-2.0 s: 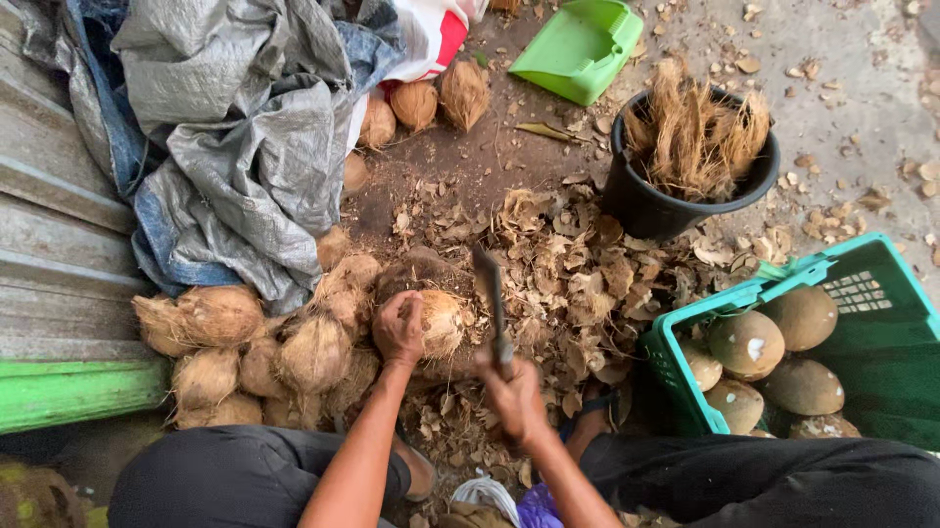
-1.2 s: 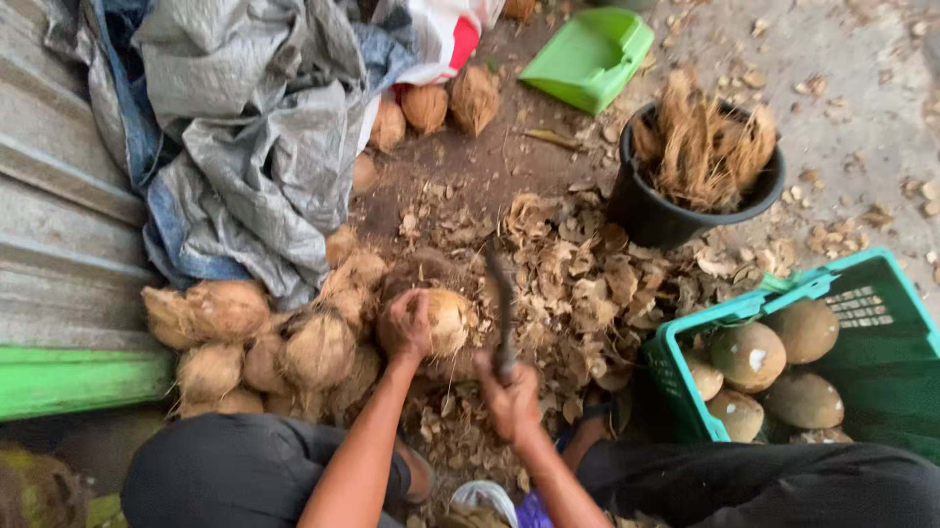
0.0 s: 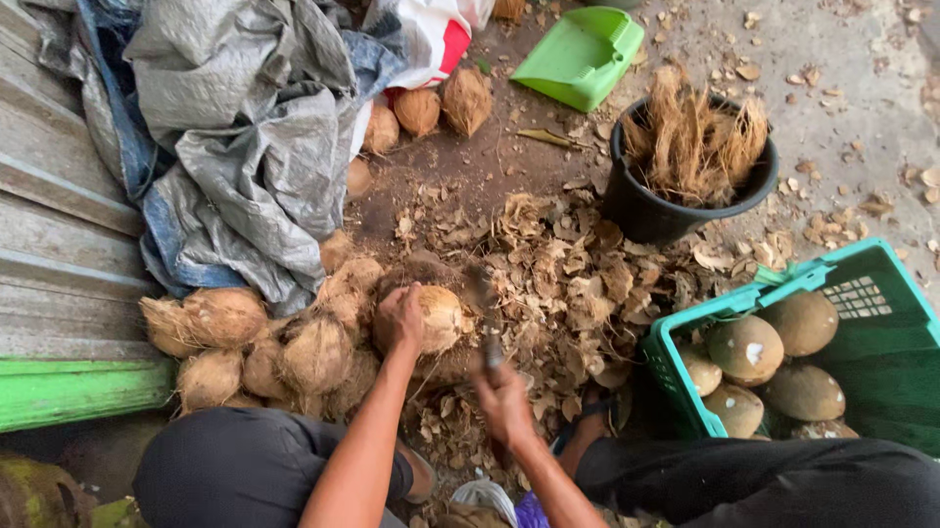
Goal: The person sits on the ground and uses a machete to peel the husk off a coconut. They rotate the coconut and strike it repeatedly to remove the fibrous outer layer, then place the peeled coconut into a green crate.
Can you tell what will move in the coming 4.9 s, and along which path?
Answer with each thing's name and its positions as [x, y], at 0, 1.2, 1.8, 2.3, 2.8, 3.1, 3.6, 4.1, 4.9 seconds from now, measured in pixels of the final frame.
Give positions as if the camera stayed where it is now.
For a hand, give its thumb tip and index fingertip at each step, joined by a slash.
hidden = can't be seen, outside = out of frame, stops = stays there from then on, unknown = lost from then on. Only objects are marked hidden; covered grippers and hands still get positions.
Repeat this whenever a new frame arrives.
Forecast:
partly peeled coconut: [436, 318] [434, 317] [437, 317] [437, 321] [446, 315] [442, 311] [446, 308] [447, 309] [456, 311]
machete: [489, 337] [482, 339] [495, 322] [481, 336] [492, 340] [490, 334] [509, 312] [498, 325] [496, 331]
left hand: [413, 284]/[418, 302] [415, 283]/[419, 300] [414, 281]/[419, 302] [417, 282]/[424, 304] [432, 292]/[428, 282] [420, 274]/[421, 280] [421, 270]/[428, 294] [423, 273]/[428, 293] [438, 279]/[441, 288]
right hand: [474, 364]/[480, 379] [478, 371]/[484, 365] [472, 361]/[486, 387] [479, 372]/[480, 382] [481, 378]/[494, 384] [484, 365]/[497, 379] [485, 356]/[490, 365] [477, 354]/[493, 375] [488, 359]/[496, 365]

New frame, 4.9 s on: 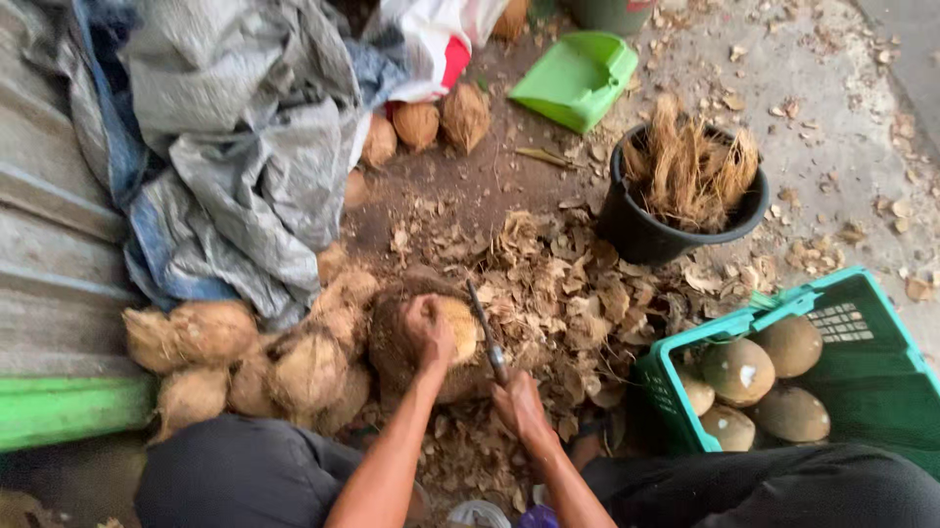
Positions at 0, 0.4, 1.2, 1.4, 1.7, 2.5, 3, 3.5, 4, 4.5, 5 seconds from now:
partly peeled coconut: [452, 329] [439, 337] [439, 335] [442, 337] [439, 337] [439, 343] [441, 344] [440, 339] [443, 337] stops
machete: [492, 349] [495, 349] [508, 347] [482, 358] [487, 366] [485, 365] [487, 369] [487, 364] [486, 367] [492, 362] [505, 348]
left hand: [436, 296]/[438, 305] [418, 308]/[416, 308] [416, 302]/[421, 318] [420, 301]/[424, 316] [420, 307]/[420, 314] [424, 317]/[423, 306] [427, 315]/[425, 313] [417, 305]/[415, 305] [419, 291]/[421, 313] [416, 292]/[419, 309] [425, 299]/[421, 315]
right hand: [484, 378]/[492, 384] [484, 380]/[495, 380] [488, 379]/[493, 404] [472, 380]/[491, 405] [477, 391]/[486, 404] [475, 390]/[491, 405] [475, 400]/[489, 409] [479, 399]/[495, 412] [477, 391]/[489, 408] [482, 394]/[490, 411] [489, 379]/[504, 404]

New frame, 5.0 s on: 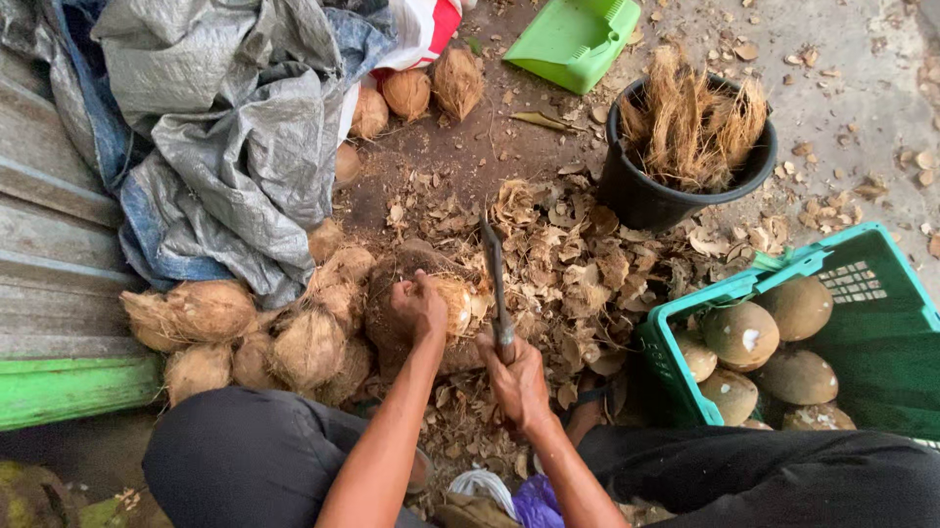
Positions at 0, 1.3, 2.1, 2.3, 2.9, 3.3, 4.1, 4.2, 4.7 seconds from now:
machete: [501, 317] [487, 334] [506, 318] [481, 334] [493, 319] [474, 328] [492, 313] [500, 312] [491, 318]
left hand: [421, 272]/[418, 288] [419, 281]/[415, 284] [423, 272]/[418, 279] [418, 267]/[414, 274] [417, 268]/[413, 277] [420, 272]/[413, 278] [436, 286]/[412, 271] [432, 281]/[419, 279] [414, 271]/[410, 280]
right hand: [485, 348]/[502, 373] [477, 363]/[489, 375] [493, 359]/[501, 357] [475, 356]/[489, 367] [483, 358]/[484, 357] [472, 353]/[489, 372] [484, 352]/[493, 361] [482, 349]/[496, 367] [471, 351]/[483, 368]

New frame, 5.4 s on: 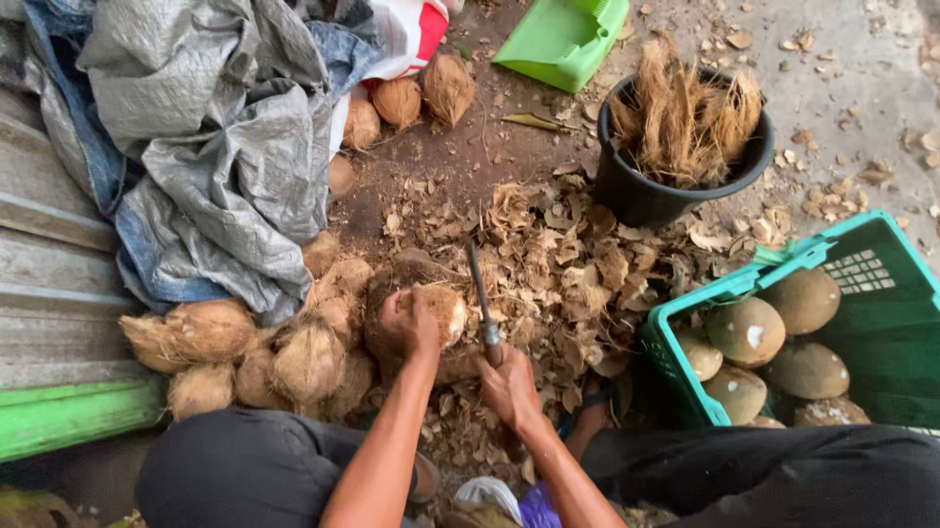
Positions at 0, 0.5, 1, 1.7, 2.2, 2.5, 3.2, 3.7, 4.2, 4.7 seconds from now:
machete: [488, 323] [487, 336] [479, 334] [466, 341] [478, 345] [489, 340] [485, 335] [477, 337] [484, 338] [493, 324]
right hand: [476, 357]/[489, 372] [479, 368]/[499, 380] [468, 366]/[476, 379] [468, 362]/[480, 380] [465, 371]/[473, 386] [479, 373]/[489, 388] [471, 370]/[484, 386] [471, 372]/[480, 387] [475, 370]/[491, 387] [476, 362]/[481, 375]

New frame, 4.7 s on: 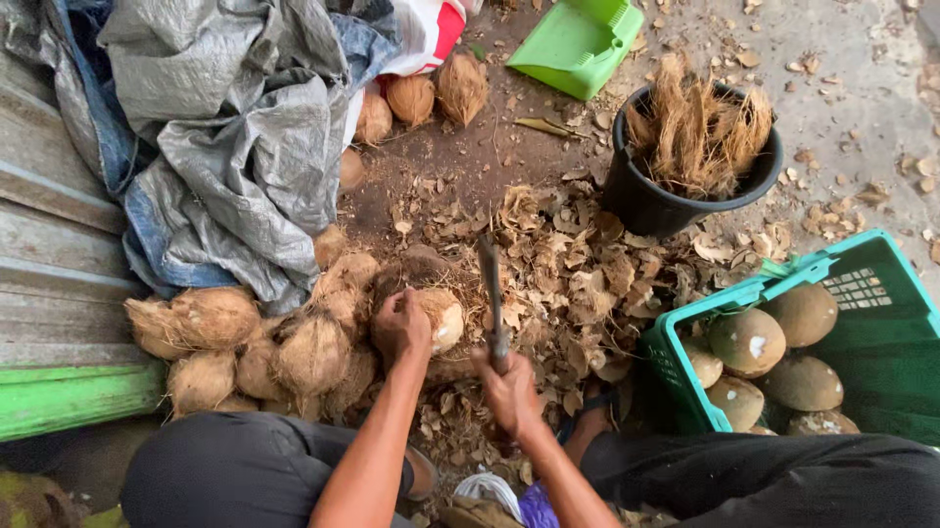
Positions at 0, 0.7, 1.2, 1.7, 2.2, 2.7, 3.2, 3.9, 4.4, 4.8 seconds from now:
machete: [496, 326] [483, 347] [508, 315] [510, 321] [473, 349] [485, 342] [478, 339] [495, 330] [491, 337] [494, 327]
left hand: [408, 289]/[410, 298] [407, 290]/[405, 302] [433, 296]/[412, 293] [412, 286]/[403, 292] [415, 287]/[411, 295] [415, 287]/[413, 293] [423, 293]/[401, 291] [419, 288]/[408, 289] [416, 289]/[411, 292] [415, 298]/[408, 299]
right hand: [478, 363]/[483, 375] [469, 371]/[481, 388] [492, 355]/[501, 362] [484, 361]/[487, 375] [469, 367]/[480, 378] [475, 361]/[483, 372] [466, 370]/[481, 385] [479, 370]/[490, 388] stops

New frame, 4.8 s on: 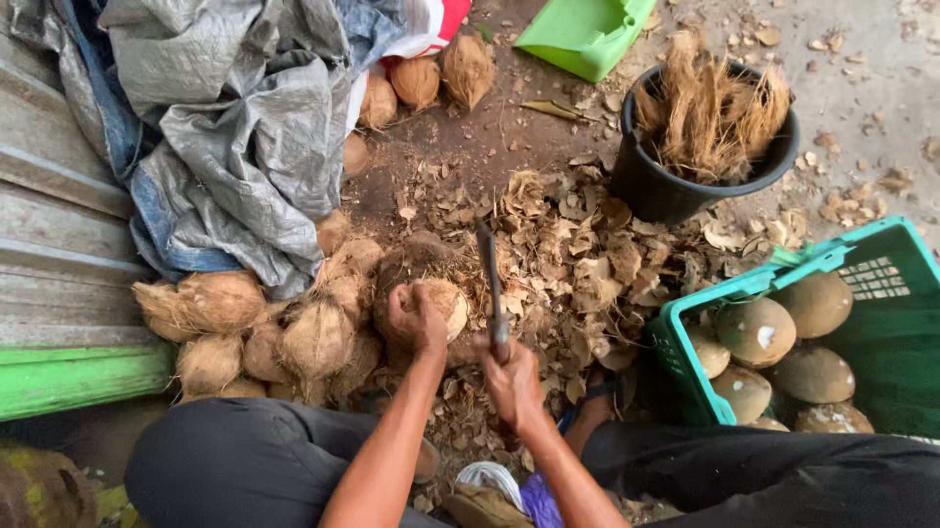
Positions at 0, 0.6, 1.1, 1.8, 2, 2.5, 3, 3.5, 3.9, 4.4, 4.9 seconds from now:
machete: [496, 314] [498, 313] [490, 330] [482, 325] [494, 323] [494, 315] [491, 324] [518, 316] [508, 326] [489, 337] [495, 337]
left hand: [419, 284]/[412, 286] [416, 272]/[414, 283] [418, 268]/[419, 280] [417, 271]/[414, 279] [416, 269]/[418, 277] [431, 274]/[411, 281] [435, 293]/[415, 278] [430, 272]/[425, 276] stops

